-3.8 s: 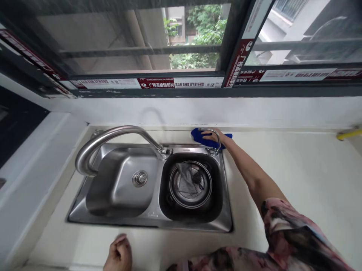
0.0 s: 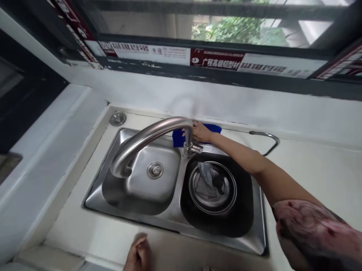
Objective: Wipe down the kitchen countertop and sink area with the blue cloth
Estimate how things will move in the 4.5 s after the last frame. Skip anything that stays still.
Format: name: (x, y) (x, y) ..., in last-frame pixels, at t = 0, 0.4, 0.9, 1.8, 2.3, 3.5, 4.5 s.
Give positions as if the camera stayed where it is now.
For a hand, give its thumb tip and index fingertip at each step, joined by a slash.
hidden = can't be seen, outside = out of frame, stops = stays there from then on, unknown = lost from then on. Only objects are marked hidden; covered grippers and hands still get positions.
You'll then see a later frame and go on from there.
blue cloth: (196, 134) (226, 142) (230, 143) (217, 137) (221, 145) (264, 153) (282, 212)
left hand: (139, 244)/(141, 239) (140, 238)/(143, 231) (139, 236)/(141, 231) (137, 234)/(137, 229) (138, 232)/(140, 225) (138, 231)/(138, 226) (140, 231)/(142, 224)
right hand: (190, 135)/(182, 136) (219, 149)/(207, 145) (223, 154)/(211, 144) (207, 145)/(201, 135) (219, 149)/(216, 142) (258, 154)/(252, 149) (280, 221)/(271, 206)

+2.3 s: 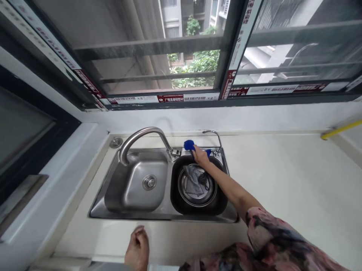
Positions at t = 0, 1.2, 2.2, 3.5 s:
blue cloth: (195, 148) (228, 149) (247, 188) (235, 152)
right hand: (193, 150)/(192, 147) (224, 150)/(221, 148) (247, 195)/(240, 186) (226, 152)/(223, 147)

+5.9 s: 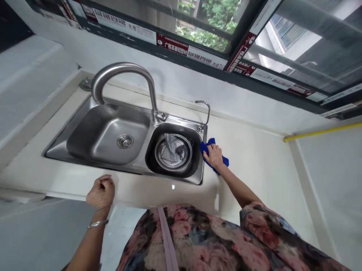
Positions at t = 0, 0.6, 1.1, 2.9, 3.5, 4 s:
blue cloth: (213, 154) (212, 187) (217, 141) (213, 132) (213, 141) (210, 179)
right hand: (204, 152)/(206, 148) (204, 188)/(203, 183) (211, 136)/(214, 131) (206, 129)/(210, 120) (204, 140)/(203, 137) (201, 177)/(198, 173)

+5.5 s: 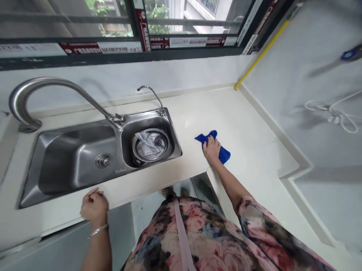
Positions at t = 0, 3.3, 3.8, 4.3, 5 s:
blue cloth: (213, 146) (189, 103) (178, 121) (198, 156) (206, 154)
right hand: (206, 142)/(208, 137) (183, 101)/(186, 97) (172, 126)/(168, 120) (194, 160)/(187, 152) (202, 158)/(198, 148)

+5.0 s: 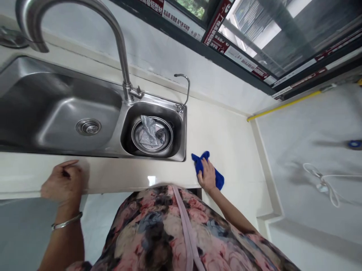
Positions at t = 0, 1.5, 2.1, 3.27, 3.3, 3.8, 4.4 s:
blue cloth: (207, 169) (110, 177) outside (6, 177) (19, 178) (89, 167) (103, 147)
left hand: (68, 167)/(73, 162) (129, 176)/(125, 164) (9, 162)/outside (47, 160)/(24, 153) (56, 162)/(35, 154) (115, 156)/(105, 148) (122, 134)/(111, 127)
right hand: (200, 171)/(201, 160) (207, 162)/(205, 156) (208, 162)/(206, 156) (206, 162)/(205, 155) stops

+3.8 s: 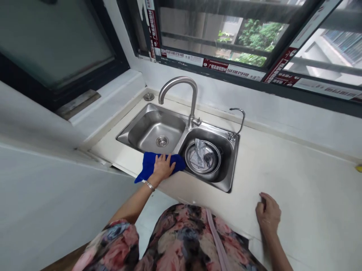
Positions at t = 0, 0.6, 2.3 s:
blue cloth: (158, 166) (168, 155) (169, 155)
left hand: (174, 163)/(169, 155) (181, 148)/(176, 141) (175, 152)/(170, 150)

